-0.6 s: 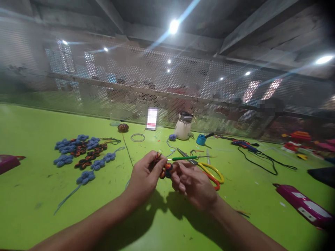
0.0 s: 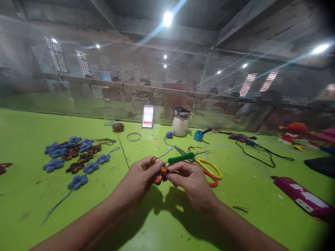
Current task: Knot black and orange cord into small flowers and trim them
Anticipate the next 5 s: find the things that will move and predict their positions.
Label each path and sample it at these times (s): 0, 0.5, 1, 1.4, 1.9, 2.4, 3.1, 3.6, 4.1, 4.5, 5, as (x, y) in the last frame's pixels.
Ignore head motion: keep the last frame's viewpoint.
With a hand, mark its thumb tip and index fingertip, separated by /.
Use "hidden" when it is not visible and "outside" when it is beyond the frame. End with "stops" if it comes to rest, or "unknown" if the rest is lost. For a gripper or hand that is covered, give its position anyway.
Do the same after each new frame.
black and orange cord flower: (161, 175) (160, 172) (155, 170) (159, 175) (163, 168) (165, 169) (163, 174) (160, 174) (156, 167) (155, 169) (154, 165)
green crochet hook: (180, 158) (177, 158) (171, 159) (167, 168) (176, 167) (178, 168) (178, 173) (176, 176) (168, 173) (168, 171) (168, 171)
left hand: (166, 163)/(163, 169) (163, 160)/(160, 168) (161, 158)/(157, 166) (165, 163)/(159, 172) (164, 166)/(165, 158) (166, 170)/(166, 156) (168, 181)/(170, 150) (165, 178)/(169, 149) (167, 172)/(168, 151) (168, 177)/(168, 154) (165, 170)/(167, 152)
right hand: (167, 175)/(169, 172) (168, 171)/(167, 167) (168, 173)/(172, 184) (171, 173)/(160, 165) (169, 166)/(164, 169) (169, 168)/(162, 158) (174, 178)/(162, 167) (173, 178)/(166, 172) (169, 179)/(164, 172) (168, 176)/(163, 168) (167, 174)/(161, 167)

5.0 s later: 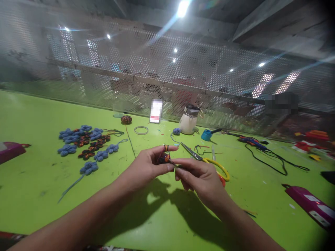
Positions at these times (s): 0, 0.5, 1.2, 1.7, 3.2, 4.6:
green crochet hook: (179, 167) (186, 179) (187, 178) (186, 179) (185, 181) (181, 173)
left hand: (177, 165)/(178, 148) (175, 166)/(174, 153) (176, 165)/(176, 150) (163, 155)/(173, 153) (174, 163)/(177, 152) (174, 167)/(161, 131)

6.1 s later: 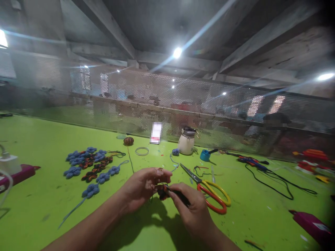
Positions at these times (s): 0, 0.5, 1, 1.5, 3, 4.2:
black and orange cord flower: (163, 191) (165, 185) (167, 182) (166, 183) (164, 180) (162, 181)
green crochet hook: (181, 197) (177, 194) (179, 195) (179, 202) (190, 192) (195, 193)
left hand: (161, 174)/(169, 175) (173, 189)/(174, 170) (173, 184)/(174, 167) (173, 185)/(173, 164) (171, 182)/(170, 157) (167, 183)/(173, 166)
right hand: (171, 195)/(167, 192) (171, 191)/(166, 185) (173, 185)/(169, 182) (174, 186)/(172, 184) (184, 193)/(178, 187) (189, 194)/(181, 191)

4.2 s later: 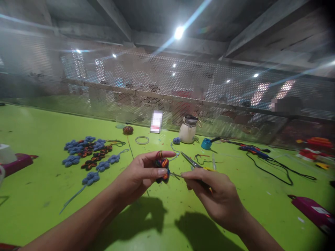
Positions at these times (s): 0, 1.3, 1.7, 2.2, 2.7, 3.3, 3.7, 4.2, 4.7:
black and orange cord flower: (162, 170) (168, 172) (166, 174) (181, 190) (189, 214) (183, 227) (173, 208) (164, 192) (178, 196)
green crochet hook: (198, 181) (197, 161) hidden hidden hidden hidden (207, 199) (198, 195) hidden
left hand: (168, 172)/(174, 154) (174, 173)/(172, 161) (172, 177)/(170, 167) (176, 190)/(182, 180) (174, 165)/(172, 164) (199, 193)/(200, 195) unknown
right hand: (191, 182)/(183, 180) (195, 158)/(191, 154) (196, 155)/(192, 152) (189, 158)/(187, 160) (205, 167)/(211, 176) (203, 179)/(200, 184) (201, 201)/(196, 193) (195, 173)/(193, 170) (185, 186)/(181, 180)

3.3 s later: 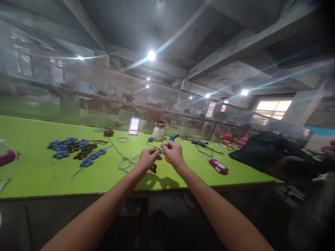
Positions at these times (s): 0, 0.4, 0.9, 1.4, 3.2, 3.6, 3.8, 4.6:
black and orange cord flower: (153, 168) (148, 165) (143, 162) (151, 163) (154, 164) (154, 167) (155, 166) (157, 164)
green crochet hook: hidden (164, 155) (164, 163) stops
ball of black and orange cord: (108, 132) (108, 132) (108, 132) (108, 132) (111, 133) (140, 127) (156, 145) (160, 150)
right hand: (162, 145)/(161, 149) (161, 155)/(159, 154) (161, 149)/(160, 149) (155, 156)/(153, 156) (154, 154)/(160, 149) (154, 152)/(157, 148) (157, 150)/(157, 148) (164, 142)/(163, 144)

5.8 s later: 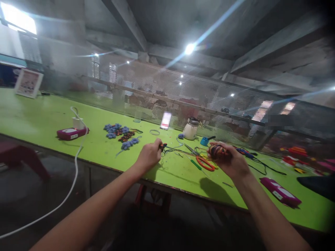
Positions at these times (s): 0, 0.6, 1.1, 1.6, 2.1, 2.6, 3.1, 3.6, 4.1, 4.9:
black and orange cord flower: (163, 147) (137, 126) (158, 119) (165, 124) (157, 123) (161, 126) (173, 132) (167, 132) (177, 140) (175, 139)
ball of black and orange cord: (219, 153) (258, 153) (185, 142) (188, 140) (191, 139) (194, 137) stops
left hand: (159, 147)/(161, 144) (138, 129)/(140, 125) (157, 119)/(160, 117) (166, 123)/(167, 123) (159, 123)/(159, 123) (163, 127)/(164, 125) (173, 134)/(176, 132) (167, 133)/(170, 131) (178, 143)/(179, 141) (174, 141)/(177, 138)
right hand: (219, 143)/(212, 143) (263, 142)/(255, 149) (186, 138)/(187, 136) (178, 135)/(178, 130) (188, 132)/(185, 137) (211, 134)/(212, 133) (183, 140)/(180, 144) (193, 139)/(192, 142) (180, 140)/(180, 140) (177, 142)/(176, 143)

